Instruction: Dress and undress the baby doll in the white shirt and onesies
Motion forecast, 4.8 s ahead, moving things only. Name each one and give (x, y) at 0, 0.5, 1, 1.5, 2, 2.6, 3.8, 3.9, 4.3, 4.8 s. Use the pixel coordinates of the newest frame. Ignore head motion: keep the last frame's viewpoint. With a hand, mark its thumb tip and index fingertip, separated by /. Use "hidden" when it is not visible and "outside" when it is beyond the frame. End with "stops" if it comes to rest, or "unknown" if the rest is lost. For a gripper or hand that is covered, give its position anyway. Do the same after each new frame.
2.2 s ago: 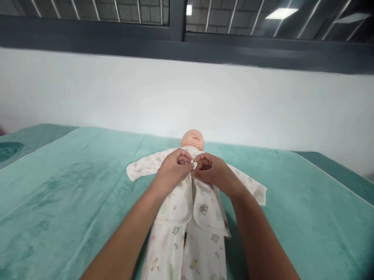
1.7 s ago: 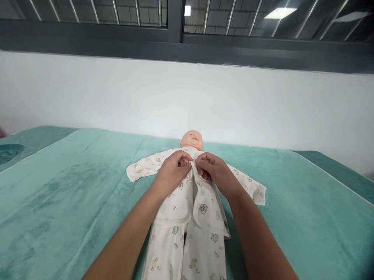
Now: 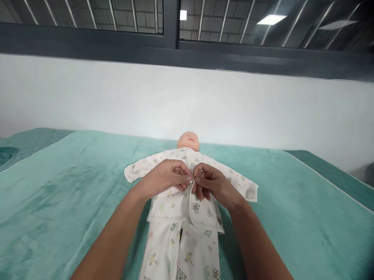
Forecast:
left hand: (193, 178)/(191, 181) (194, 179)/(186, 184) (187, 183)/(187, 184) (189, 181)/(189, 183) stops
right hand: (194, 178)/(195, 179) (187, 189)/(194, 181) (191, 184)/(196, 181) (189, 189)/(194, 191) (193, 185)/(196, 193) (195, 182)/(196, 193) (191, 184)/(193, 184) (192, 183)/(193, 183) (191, 184)/(193, 185) (191, 185)/(193, 188)

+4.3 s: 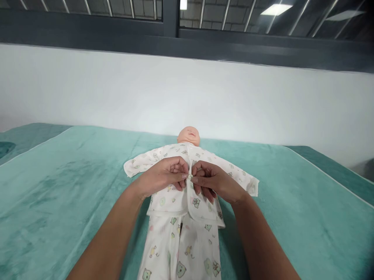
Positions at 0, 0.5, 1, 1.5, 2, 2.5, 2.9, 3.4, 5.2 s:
left hand: (191, 175)/(187, 176) (191, 173)/(189, 175) (181, 158)/(186, 150) (139, 169)/(134, 157) (129, 172)/(129, 162) (109, 173)/(113, 162) (143, 167)/(142, 155) (134, 173)/(127, 164) outside
right hand: (192, 178)/(194, 179) (192, 179)/(194, 182) (207, 156)/(204, 157) (225, 170)/(223, 160) (250, 178)/(247, 175) (251, 165)/(247, 162) (232, 166)/(230, 156) (234, 172)/(234, 164) unknown

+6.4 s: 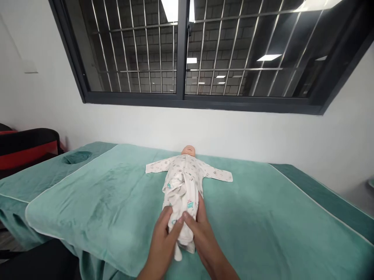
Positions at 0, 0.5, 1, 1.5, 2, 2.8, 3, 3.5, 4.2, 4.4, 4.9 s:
white onesie with teal prints: (182, 207) (232, 188) (222, 187) (212, 166) stops
left hand: (181, 216)/(180, 207) (164, 195)/(166, 192) (182, 158)/(184, 156) (182, 158)/(188, 155) (182, 158)/(187, 156) (182, 158)/(189, 155) (183, 157)/(189, 155) (186, 160)/(189, 159) stops
right hand: (188, 209)/(195, 189) (233, 181)/(235, 170) (213, 165)/(215, 163) (186, 157)/(189, 160) (186, 157)/(188, 159) (190, 156)/(189, 157) (191, 155)/(190, 158) (195, 159)/(195, 162) (188, 162)/(189, 164) stops

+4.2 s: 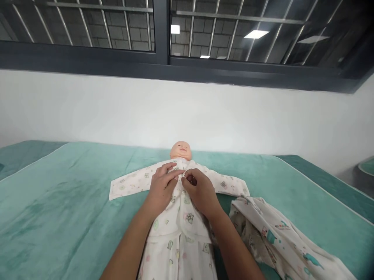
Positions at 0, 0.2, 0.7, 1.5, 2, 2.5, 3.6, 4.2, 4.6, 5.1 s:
white printed baby shirt: (181, 199) (182, 199) (182, 197) (182, 196) (182, 196) (182, 196) (182, 196) (182, 195) (182, 195) (179, 189)
left hand: (175, 176)/(185, 171) (175, 176)/(185, 172) (176, 176)/(186, 173) (184, 191)/(185, 194) (182, 186)/(182, 191) (183, 184)/(183, 190) (185, 184)/(184, 191) (184, 183)/(184, 189) (183, 181)/(182, 188) (142, 164)/(146, 166)
right hand: (185, 178)/(187, 181) (188, 180)/(191, 182) (190, 176)/(190, 179) (187, 194)/(203, 204) (186, 197)/(195, 202) (189, 192)/(194, 194) (188, 188)/(188, 191) (189, 184)/(189, 186) (189, 184)/(189, 186) (203, 174)/(204, 178)

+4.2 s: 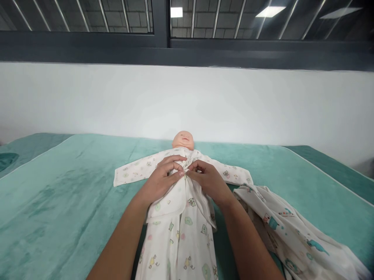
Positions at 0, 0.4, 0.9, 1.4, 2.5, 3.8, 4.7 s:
white printed baby shirt: (182, 183) (182, 183) (180, 177) (196, 177) (201, 179) (196, 176) (195, 180)
white onesie with teal prints: (290, 233) (290, 233) (290, 233) hidden (313, 225) stops
left hand: (184, 171)/(184, 177) (183, 169)/(182, 175) (142, 152)/(146, 154) (141, 152)/(142, 152) (154, 164)/(160, 155) (147, 161)/(152, 158) (141, 163)/(148, 156)
right hand: (189, 172)/(190, 175) (190, 172)/(190, 174) (205, 162)/(205, 166) unknown

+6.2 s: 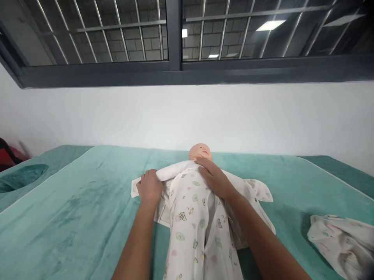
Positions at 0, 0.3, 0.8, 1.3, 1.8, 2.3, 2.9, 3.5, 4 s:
white printed baby shirt: (207, 196) (205, 196) (207, 192) (210, 192) (222, 194) (230, 196) (231, 199) stops
baby doll: (196, 179) (197, 179) (197, 179) (198, 179) (193, 178) (182, 176) (188, 182) stops
white printed baby pants: (199, 233) (199, 233) (199, 233) (199, 233) (199, 233) (199, 233) (199, 233) (192, 256) (192, 274)
left hand: (153, 181)/(157, 176) (154, 183)/(157, 177) (162, 179)/(166, 170) (211, 172)/(212, 166) (221, 183)/(221, 173) (202, 165)/(205, 161) (205, 169)/(201, 166) (179, 176)/(176, 181) (174, 209)/(170, 201)
right hand: (201, 167)/(193, 163) (224, 183)/(214, 170) (239, 180)/(231, 169) (234, 174)/(230, 174) (236, 176)/(231, 172) (245, 175)/(246, 168) (255, 166)/(256, 163) (198, 178)/(204, 182) (206, 204)/(210, 205)

